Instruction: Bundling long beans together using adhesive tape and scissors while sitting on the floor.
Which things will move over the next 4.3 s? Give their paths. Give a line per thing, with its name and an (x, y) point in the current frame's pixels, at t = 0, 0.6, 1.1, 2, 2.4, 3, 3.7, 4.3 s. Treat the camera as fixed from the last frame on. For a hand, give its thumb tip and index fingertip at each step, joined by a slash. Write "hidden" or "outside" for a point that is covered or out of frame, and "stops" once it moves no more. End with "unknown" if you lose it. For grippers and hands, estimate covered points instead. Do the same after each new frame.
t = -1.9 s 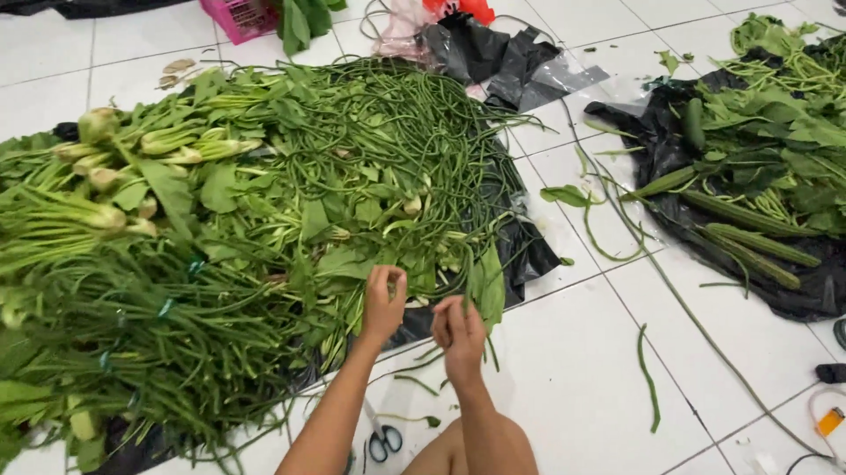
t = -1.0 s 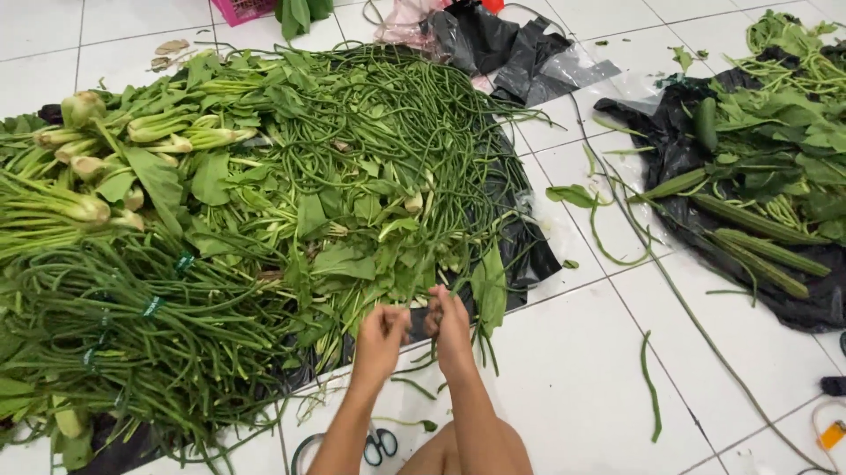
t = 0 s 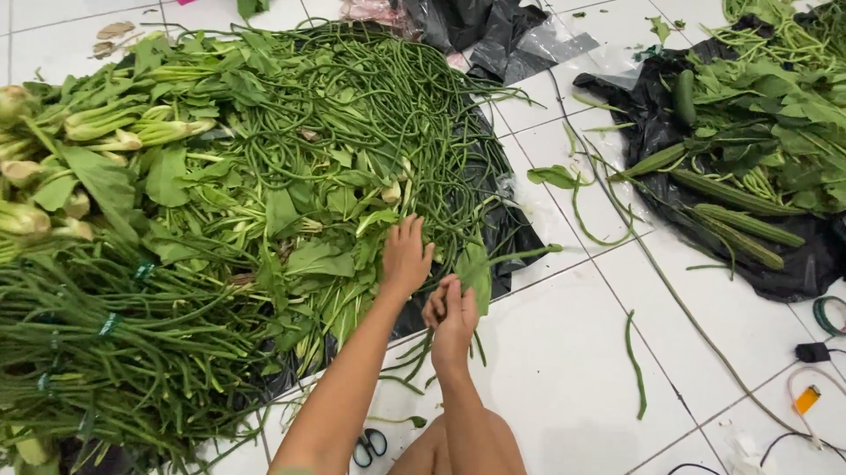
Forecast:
bunch of long beans: (447, 303) (476, 296) (419, 306) (461, 298) (454, 294) (413, 313) (320, 423) (280, 468)
left hand: (431, 241)/(421, 221) (400, 245)/(401, 251) (381, 367)/(383, 364) (440, 248)/(430, 251) (435, 238)/(432, 250) (395, 362)/(401, 360) (281, 453)/(307, 448) outside/(263, 450)
right hand: (458, 281)/(442, 285) (502, 273)/(486, 276) (441, 272)/(422, 277) (477, 269)/(464, 276) (467, 266)/(452, 275) (426, 277)/(405, 282) (315, 373)/(306, 383) (278, 457)/(265, 463)

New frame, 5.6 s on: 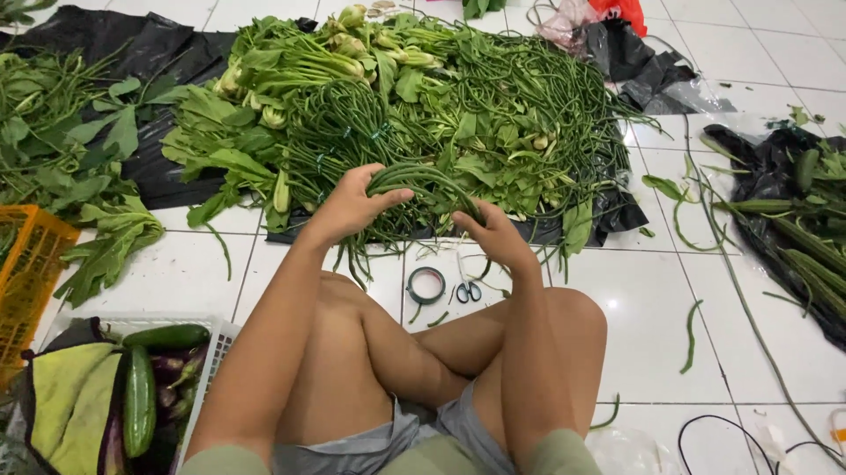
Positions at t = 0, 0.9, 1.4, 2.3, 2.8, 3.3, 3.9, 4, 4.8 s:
bunch of long beans: (416, 178) (411, 214) (405, 218) (380, 227) (378, 236) stops
green adhesive tape roll: (426, 285) (426, 285) (426, 285) (415, 286) (414, 257) (397, 256) (395, 249) (395, 250) (406, 249)
left hand: (413, 187)/(397, 198) (423, 231)/(406, 233) (420, 245)/(401, 231) (386, 236)/(379, 241) (391, 235)/(393, 255) (399, 239)/(394, 259) (398, 239)/(395, 260) (396, 238)/(392, 258) (395, 249)/(387, 257)
right hand: (455, 213)/(455, 223) (438, 215)/(419, 224) (425, 215)/(412, 211) (427, 282)/(434, 278) (420, 262)/(417, 254) (405, 244)/(402, 234) (401, 254)/(398, 252) (400, 252)/(398, 252) (409, 247)/(409, 250)

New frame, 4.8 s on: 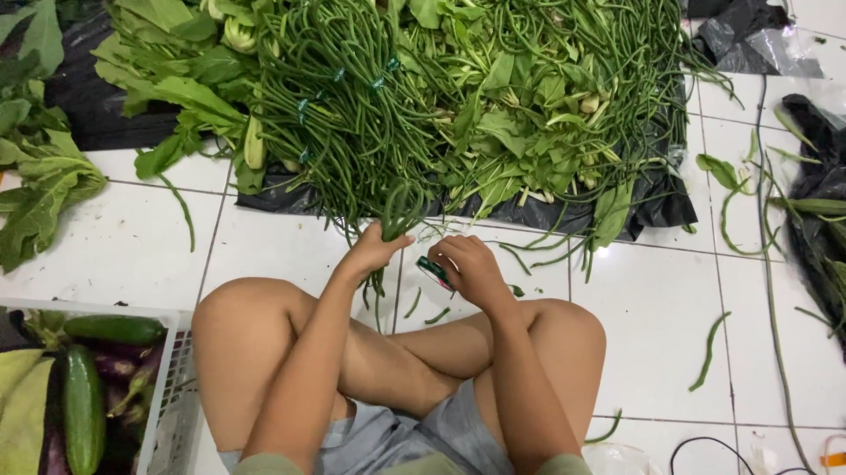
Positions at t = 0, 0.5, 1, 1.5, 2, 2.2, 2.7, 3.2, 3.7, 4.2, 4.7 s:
bunch of long beans: (394, 222) (405, 228) (411, 226) (421, 224) (429, 226) (429, 226) (419, 218) (428, 228) (450, 259) (459, 303) (451, 260)
green adhesive tape roll: (435, 273) (414, 267) (416, 268) (413, 262) (417, 260) (417, 264) (405, 248) (420, 263) (426, 276) (451, 247) (463, 219)
left hand: (411, 237)/(400, 242) (398, 259)/(381, 229) (399, 258)/(391, 234) (404, 249)/(410, 235) (412, 252)/(413, 230) (416, 243)/(416, 240) (400, 224)/(398, 218) (413, 228)/(407, 220) (438, 254)/(438, 246) (452, 298)/(466, 294) (451, 272)/(434, 248)
right hand: (434, 255)/(434, 260) (417, 258)/(416, 259) (415, 247)/(413, 251) (422, 245)/(419, 246) (423, 240)/(420, 242) (421, 240)/(424, 238) (437, 237)/(440, 239) (420, 249)/(418, 244) (436, 244)/(425, 249) (461, 203)/(447, 219) (474, 199)/(452, 201)

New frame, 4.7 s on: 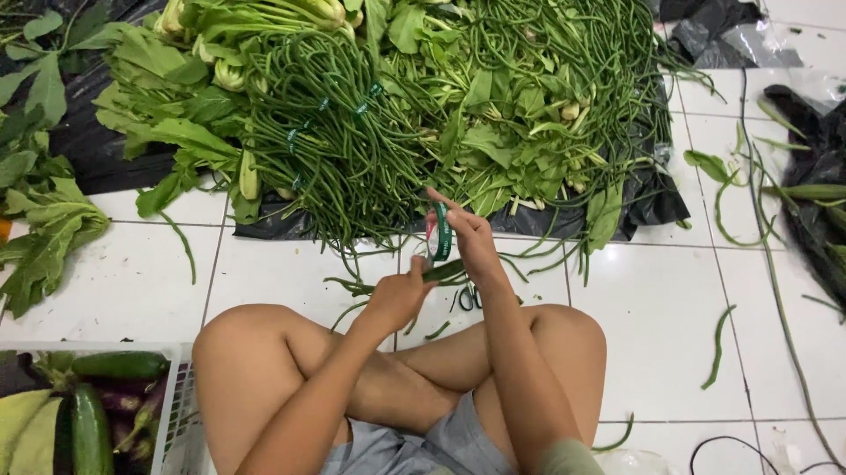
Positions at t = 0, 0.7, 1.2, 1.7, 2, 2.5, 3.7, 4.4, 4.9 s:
bunch of long beans: (434, 273) (397, 229) (403, 231) (403, 226) (399, 231) (386, 235) stops
green adhesive tape roll: (438, 232) (416, 252) (418, 256) (406, 249) (401, 255) stops
dark-handled scissors: (468, 294) (468, 294) (468, 294) (468, 294) (468, 294) (460, 284) (444, 284) (394, 295) (390, 291)
left hand: (433, 285)/(417, 263) (391, 232)/(397, 248) (403, 229)/(394, 230) (391, 224)/(396, 242) (392, 228)/(383, 236) (382, 234)/(377, 244) (374, 235)/(368, 244) stops
right hand: (448, 212)/(427, 215) (424, 253)/(416, 272) (418, 263)/(414, 263) (415, 254)/(412, 269) (411, 256)/(408, 273) (465, 285)/(474, 285) (448, 295)/(458, 301) (394, 286)/(388, 316) (391, 279)/(381, 308)

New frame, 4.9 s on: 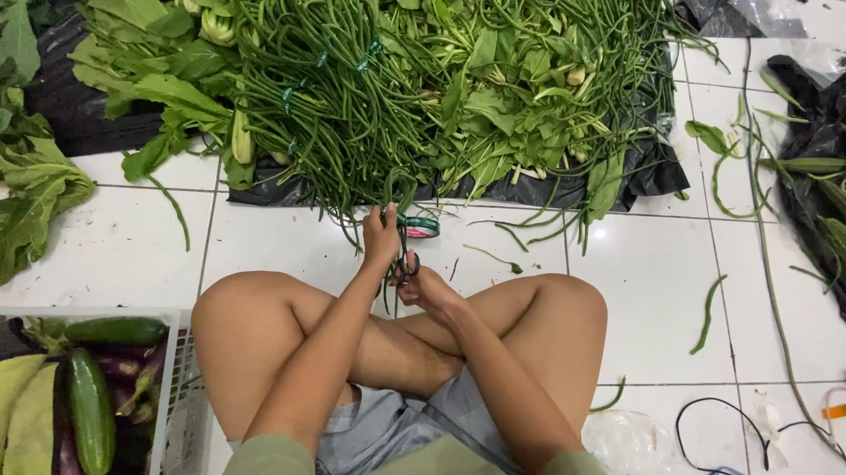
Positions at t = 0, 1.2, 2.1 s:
left hand: (390, 201)/(380, 207) (392, 201)/(380, 208) (379, 196)/(403, 218)
right hand: (408, 246)/(397, 276) (412, 252)/(403, 279) (418, 255)/(417, 258)

